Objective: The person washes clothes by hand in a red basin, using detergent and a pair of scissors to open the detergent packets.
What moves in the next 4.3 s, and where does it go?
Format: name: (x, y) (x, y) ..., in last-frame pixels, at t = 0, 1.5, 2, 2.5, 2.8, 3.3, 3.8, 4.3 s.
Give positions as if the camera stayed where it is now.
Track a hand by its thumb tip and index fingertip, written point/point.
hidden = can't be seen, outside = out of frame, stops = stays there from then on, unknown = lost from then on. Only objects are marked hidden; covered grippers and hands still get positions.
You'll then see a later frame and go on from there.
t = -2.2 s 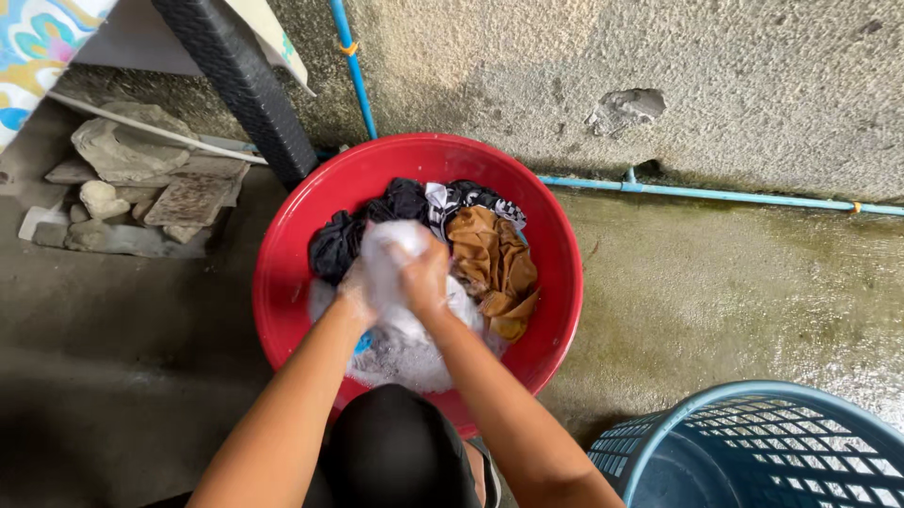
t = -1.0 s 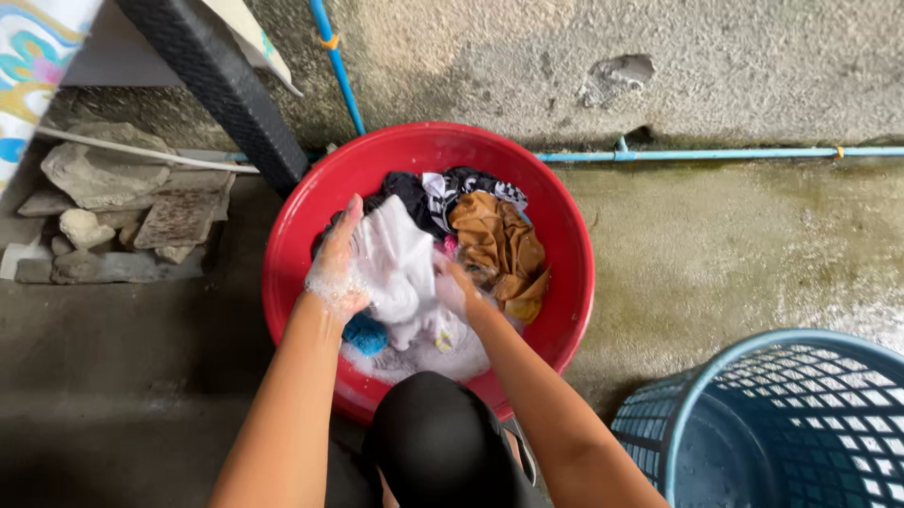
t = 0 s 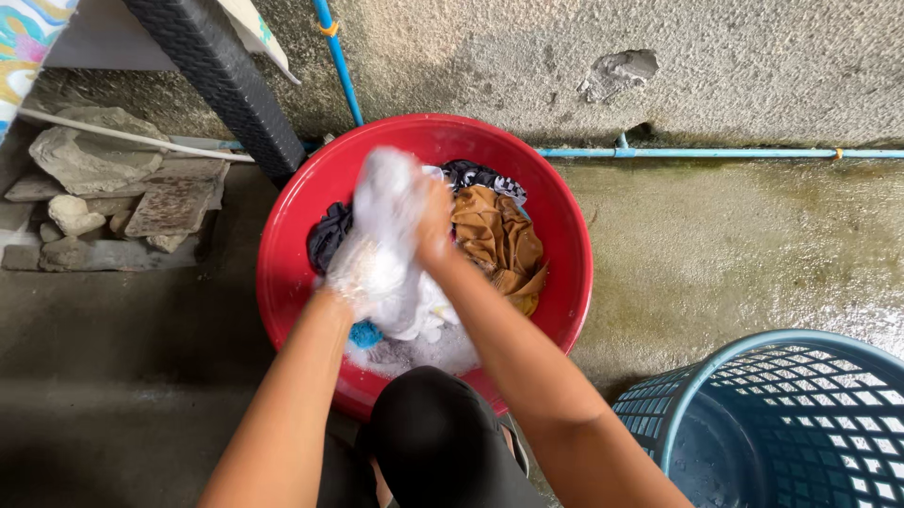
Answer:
white shirt with purple print: (391, 247) (392, 249) (368, 252) (390, 245) (411, 256) (411, 276) (416, 286) (401, 256)
left hand: (376, 215)/(401, 214) (299, 193)/(376, 197) (224, 186)/(354, 192) (253, 176)/(358, 180) (364, 232)/(393, 227) (397, 245)/(421, 255) (323, 236)/(384, 234) (315, 230)/(345, 224)
right hand: (393, 194)/(405, 198) (464, 196)/(463, 183) (432, 264)/(432, 252) (459, 212)/(457, 203) (369, 249)/(379, 226) (419, 232)/(425, 228) (450, 250)/(431, 212) (450, 226)/(444, 213)

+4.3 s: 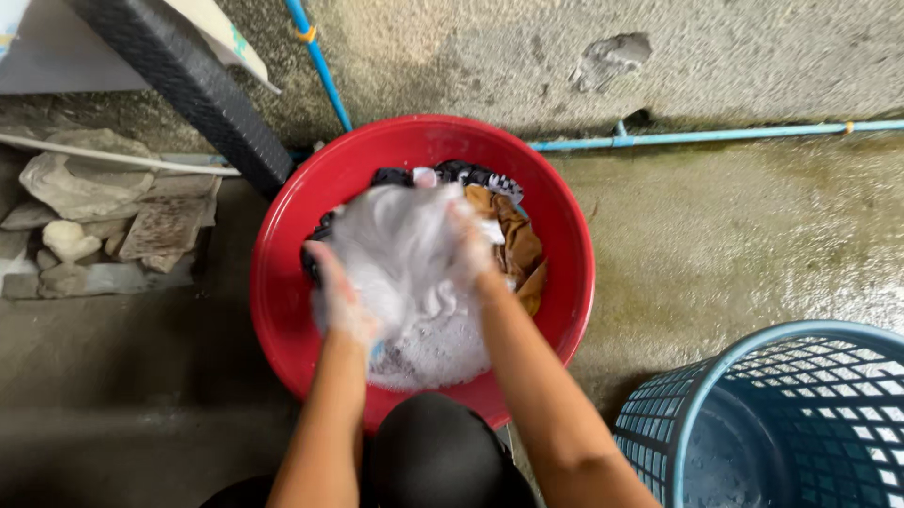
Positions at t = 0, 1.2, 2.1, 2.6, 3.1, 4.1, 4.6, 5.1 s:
white shirt with purple print: (400, 257) (421, 286) (417, 254) (423, 268) (422, 292) (403, 276) (411, 256) (427, 277)
left hand: (308, 236)/(340, 226) (310, 234)/(395, 236) (360, 232)/(386, 226) (337, 214)/(390, 216) (350, 237)/(376, 253) (372, 237)/(396, 231) (285, 211)/(388, 188) (336, 246)/(406, 227)
right hand: (449, 223)/(442, 209) (470, 233)/(471, 202) (412, 218)/(408, 215) (449, 193)/(448, 199) (458, 240)/(436, 228) (393, 262)/(388, 250) (472, 237)/(456, 229) (447, 238)/(431, 239)

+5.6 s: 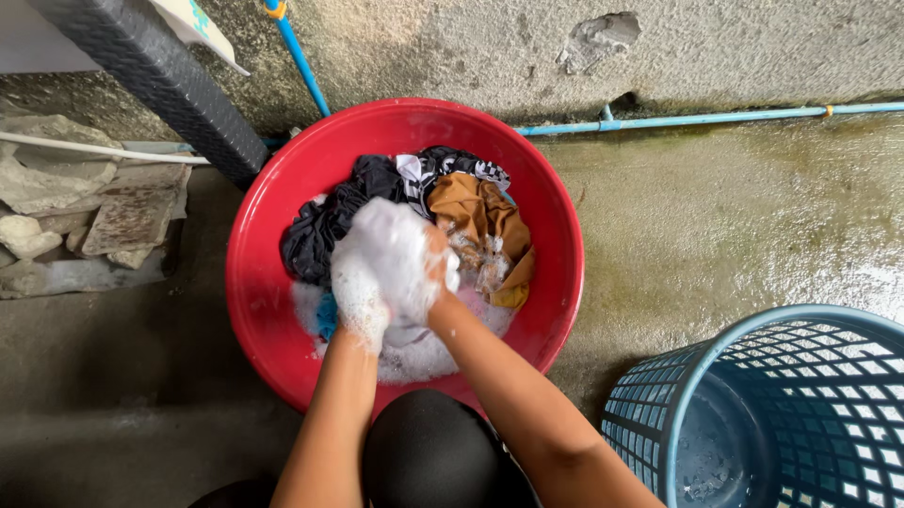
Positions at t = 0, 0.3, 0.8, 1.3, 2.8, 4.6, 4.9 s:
white shirt with purple print: (388, 261) (409, 283) (396, 257) (342, 263) (411, 262) (408, 256) (413, 262)
left hand: (359, 239)/(383, 223) (341, 241)/(365, 231) (224, 262)/(293, 234) (121, 274)/(246, 204) (302, 235)/(367, 229) (305, 229)/(364, 224) (278, 244)/(357, 231)
right hand: (380, 245)/(384, 239) (446, 212)/(446, 212) (529, 173)/(559, 131) (475, 235)/(465, 222) (474, 191)/(470, 190) (527, 210)/(528, 194) (505, 204)/(504, 188)

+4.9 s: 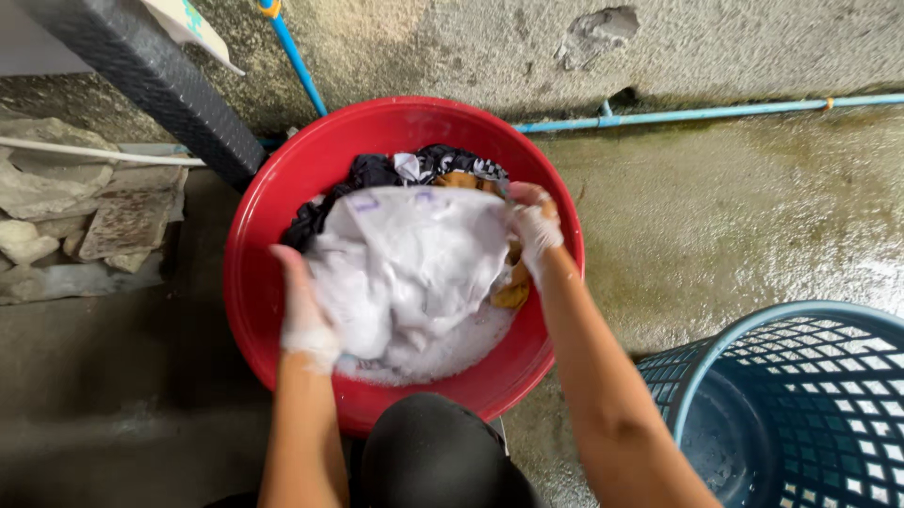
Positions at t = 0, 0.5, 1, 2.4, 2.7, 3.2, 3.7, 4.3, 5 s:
white shirt with purple print: (410, 265) (386, 270) (413, 270) (476, 242) (475, 257) (453, 256) (433, 224) (435, 204) (436, 215)
left hand: (273, 250)/(352, 235) (235, 264)/(328, 219) (402, 240)/(426, 248) (459, 206)/(466, 215) (455, 190)/(460, 202) (383, 206)/(400, 210) (433, 177)/(447, 187) (323, 129)/(368, 149) (330, 154)/(398, 146)
right hand: (501, 206)/(500, 190) (488, 236)/(471, 223) (397, 224)/(396, 223) (468, 204)/(471, 191) (455, 227)/(466, 203) (489, 161)/(464, 160) (404, 192)/(412, 177) (534, 146)/(532, 138) (498, 131)/(471, 127)

